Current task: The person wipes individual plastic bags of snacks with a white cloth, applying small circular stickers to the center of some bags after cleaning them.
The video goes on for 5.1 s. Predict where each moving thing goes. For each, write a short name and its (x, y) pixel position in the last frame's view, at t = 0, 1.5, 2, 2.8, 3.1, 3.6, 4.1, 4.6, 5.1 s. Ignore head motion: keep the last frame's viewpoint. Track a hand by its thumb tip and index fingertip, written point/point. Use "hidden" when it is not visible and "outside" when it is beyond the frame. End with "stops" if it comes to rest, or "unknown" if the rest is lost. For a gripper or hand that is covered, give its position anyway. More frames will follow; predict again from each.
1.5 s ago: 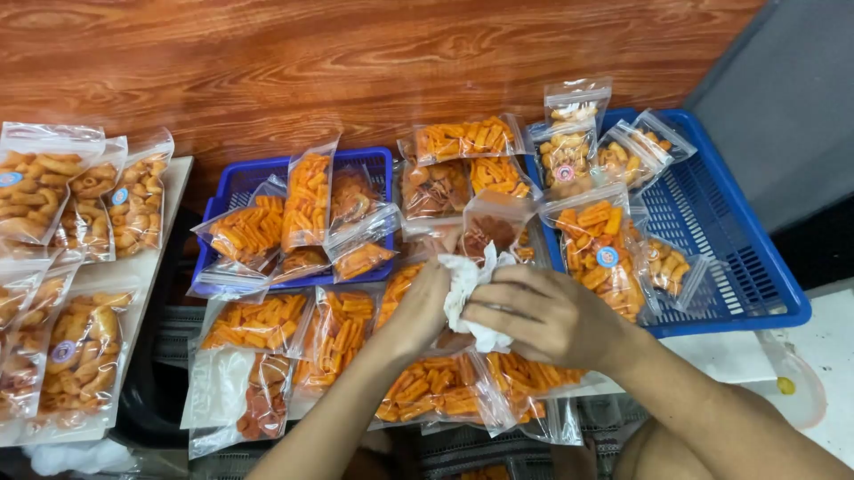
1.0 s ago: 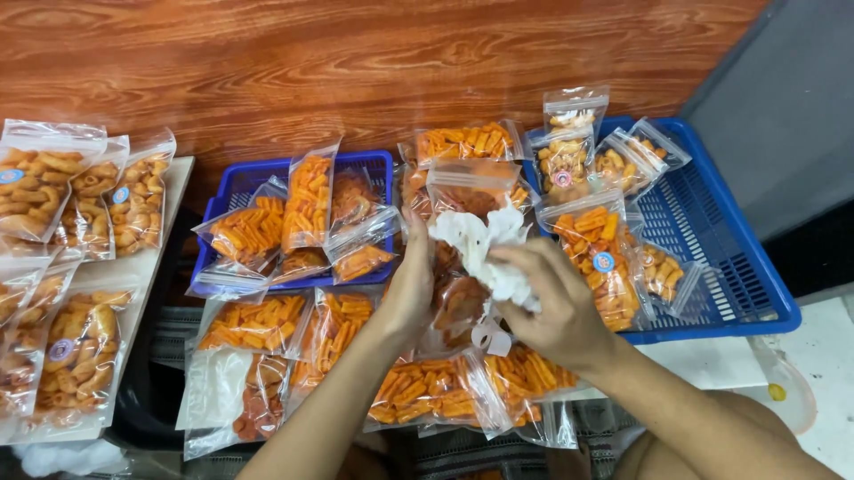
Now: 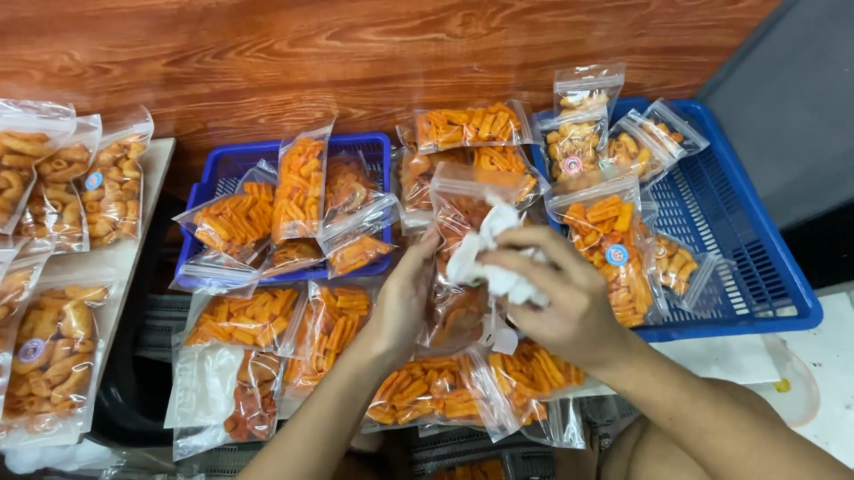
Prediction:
white cloth: (496, 256) (513, 269) (506, 311) (462, 338) (498, 274) (509, 292) (581, 207) (526, 306) (577, 317)
bag of reddish-brown chips with green sticker: (464, 253) (504, 231) (490, 241) (466, 248) (471, 261) (503, 246) (524, 251) (531, 225) (567, 224)
left hand: (429, 239)/(434, 221) (476, 223)/(517, 247) (502, 262)/(494, 230) (476, 251)/(474, 219) (462, 216)/(454, 216) (484, 224)/(489, 201) (504, 216)/(505, 190) (535, 189)/(512, 168) (576, 220)/(536, 173)
right hand: (495, 283)/(486, 257) (524, 285)/(512, 271) (504, 339)/(497, 305) (494, 331)/(464, 330) (496, 293)/(482, 267) (487, 314)/(486, 282) (573, 222)/(579, 209) (515, 314)/(508, 297) (579, 325)/(565, 306)

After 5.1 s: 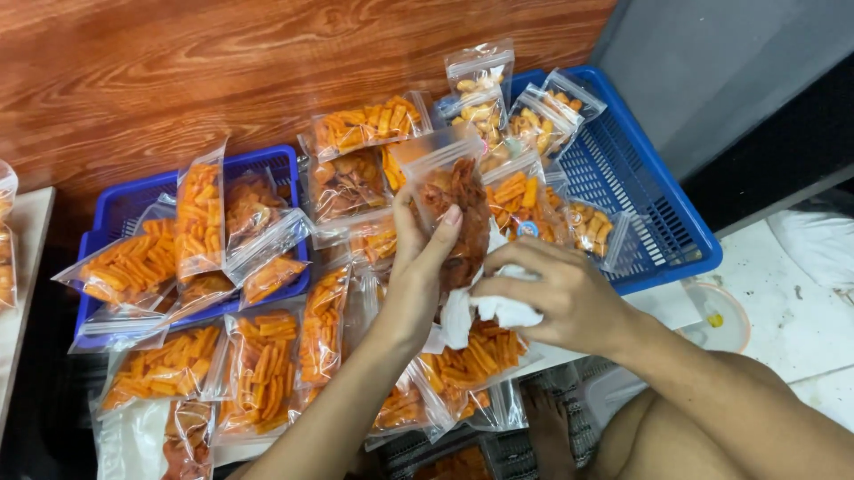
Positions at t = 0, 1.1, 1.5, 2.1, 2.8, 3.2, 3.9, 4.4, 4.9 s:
white cloth: (491, 301) (582, 199) (535, 245) (486, 279) (477, 288) (462, 298) (440, 306) (440, 306) (451, 291)
bag of reddish-brown chips with green sticker: (451, 213) (539, 237) (517, 234) (492, 226) stops
bag of orange stick snacks with blue sticker: (526, 213) (525, 180) (525, 168) (540, 196) stops
sticker roll with white backing strip: (426, 306) (426, 306) (426, 306) (426, 306) (419, 314) (404, 310) (390, 324) (392, 319) (401, 304)
left hand: (454, 209)/(420, 165) (546, 284)/(489, 160) (525, 299)/(485, 198) (432, 296)/(439, 248) (426, 305)/(420, 286) (400, 311)/(413, 294) (421, 318)/(419, 296) (412, 306)/(414, 284) (404, 304)/(412, 280)
right hand: (497, 308)/(476, 293) (554, 216)/(576, 174) (531, 285)/(559, 183) (494, 288)/(473, 283) (456, 292)/(469, 289) (435, 296)/(437, 287) (413, 298)/(414, 291) (417, 289)/(414, 290) (434, 268)/(433, 276)

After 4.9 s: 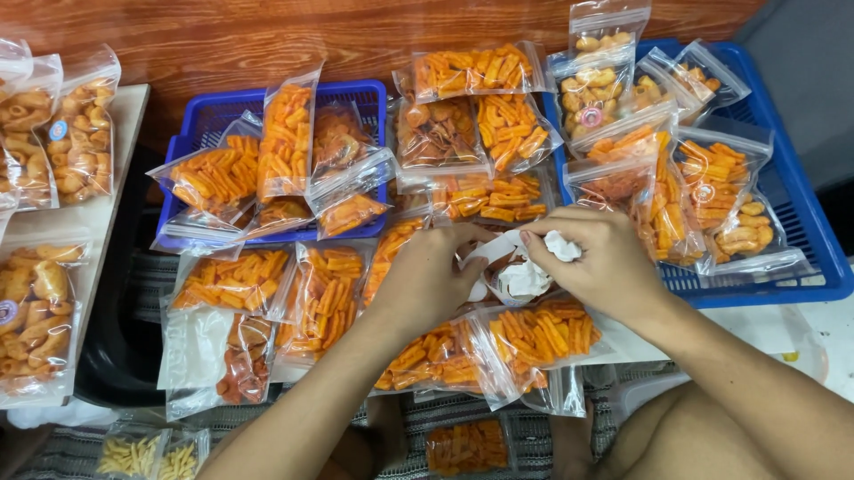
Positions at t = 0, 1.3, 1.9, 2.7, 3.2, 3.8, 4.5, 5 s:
white cloth: (540, 264) (549, 263) (534, 276) (553, 261) (570, 251) (565, 260) (539, 282) (543, 263)
bag of orange stick snacks: (487, 196) (487, 196) (487, 196) (495, 198) (496, 199) (482, 177) (481, 210) (491, 203)
sticker roll with white backing strip: (496, 267) (476, 278) (495, 281) stops
small round pink sticker: hidden (484, 241) (500, 256) (517, 246) (526, 239) (526, 241) (487, 264) (502, 233)
left hand: (482, 268)/(493, 245) (470, 247)/(476, 246) (486, 273)/(480, 269) (476, 213)/(501, 187) (476, 207)/(490, 186) (440, 195)/(458, 178) (447, 260)/(459, 197) (465, 257)/(482, 195)
right hand: (526, 237)/(522, 245) (522, 250)/(511, 234) (511, 270)/(507, 263) (540, 253)/(535, 249) (549, 247)/(543, 243) (537, 247)/(532, 245) (504, 268)/(499, 266) (517, 234)/(515, 233)

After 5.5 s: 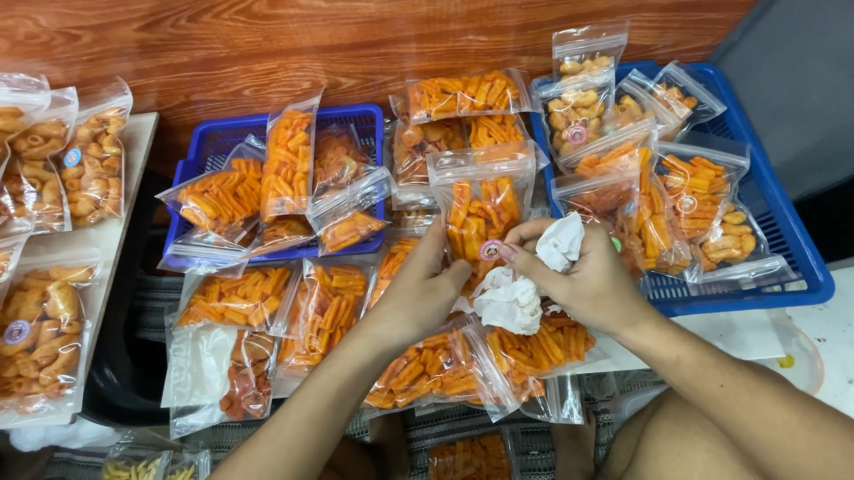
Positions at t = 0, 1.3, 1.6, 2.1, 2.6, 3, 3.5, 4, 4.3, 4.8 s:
white cloth: (531, 277) (528, 276) (525, 278) (522, 277) (537, 275) (552, 240) (471, 273) (484, 285) (512, 214) (456, 271)
bag of orange stick snacks: (483, 220) (482, 222) (484, 221) (485, 223) (489, 227) (487, 216) (466, 207) (489, 185) (475, 207) (448, 205)
left hand: (460, 270)/(475, 209) (476, 264)/(473, 218) (477, 258)/(474, 214) (480, 254)/(475, 212) (478, 260)/(476, 216) (495, 252)/(473, 194) (431, 227)/(469, 249) (462, 186)/(452, 161) (464, 215)/(474, 169) (413, 197)/(457, 230)
right hand: (506, 247)/(503, 249) (507, 255)/(507, 254) (506, 255)/(505, 254) (502, 259)/(510, 260) (512, 263)/(534, 260) (530, 218)/(542, 212) (515, 301)/(459, 273) (505, 280)/(464, 269) (501, 229)/(485, 186) (451, 289)/(442, 260)

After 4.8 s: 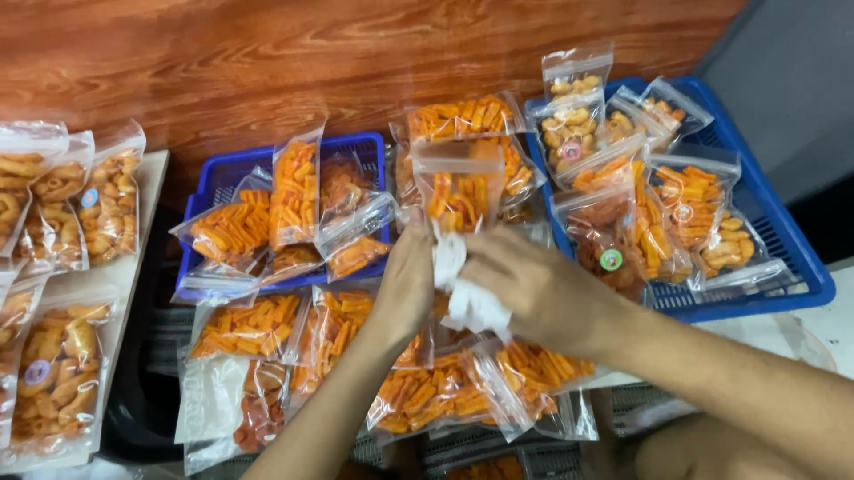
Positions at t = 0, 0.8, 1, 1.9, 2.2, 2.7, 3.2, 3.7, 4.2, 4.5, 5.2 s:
white cloth: (467, 287) (502, 256) (525, 254) (510, 254) (530, 252) (538, 259) (548, 244) (542, 251) (507, 254) (508, 259) (470, 240)
bag of orange stick snacks: (458, 224) (477, 222) (480, 222) (491, 214) (488, 212) (487, 211) (494, 213) (491, 219) (498, 235) (500, 247) (486, 253)
left hand: (422, 216)/(466, 247) (439, 204)/(452, 227) (438, 206)/(439, 172) (469, 208)/(481, 180) (456, 202)/(465, 175) (498, 236)/(464, 175) (509, 248)/(484, 181) (473, 227)/(464, 186) (486, 223)/(499, 205) (493, 234)/(503, 211) (462, 238)/(455, 264)
right hand: (463, 304)/(453, 276) (529, 283)/(503, 250) (515, 272)/(521, 256) (531, 265)/(500, 239) (529, 255)/(517, 241) (525, 259)/(509, 249) (531, 245)/(521, 230) (526, 251)/(515, 227) (507, 259)/(495, 231) (513, 271)/(502, 245) (521, 320)/(466, 233)

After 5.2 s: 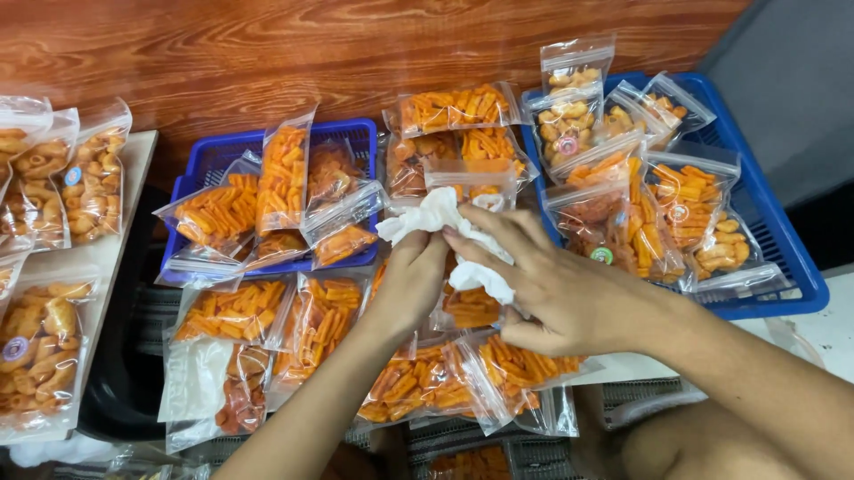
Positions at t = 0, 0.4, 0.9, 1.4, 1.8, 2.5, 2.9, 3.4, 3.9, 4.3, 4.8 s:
white cloth: (454, 237) (503, 221) (459, 262) (471, 250) (511, 258) (507, 234) (498, 256) (488, 300) (514, 254) (549, 309) (627, 274)
bag of orange stick snacks: (471, 251) (473, 258) (452, 221) (432, 211) (431, 222) (463, 240) (469, 245) (486, 237) (479, 233) (501, 235) (542, 235)
left hand: (448, 235)/(439, 261) (460, 219)/(477, 207) (424, 204)/(441, 184) (410, 193)/(427, 194) (379, 198)/(396, 190) (429, 209)/(447, 201) (445, 215)/(483, 233) (480, 225)/(490, 233) (452, 202)/(489, 205) (473, 199)/(514, 197) (566, 242)/(506, 189)
right hand: (503, 321)/(448, 230) (507, 255)/(510, 224) (476, 310)/(448, 266) (506, 279)/(453, 243) (474, 277)/(469, 242) (492, 247)/(480, 227) (488, 273)/(480, 249) (485, 321)/(470, 302) (507, 278)/(501, 254) (542, 325)/(518, 305) (604, 294)/(592, 260)

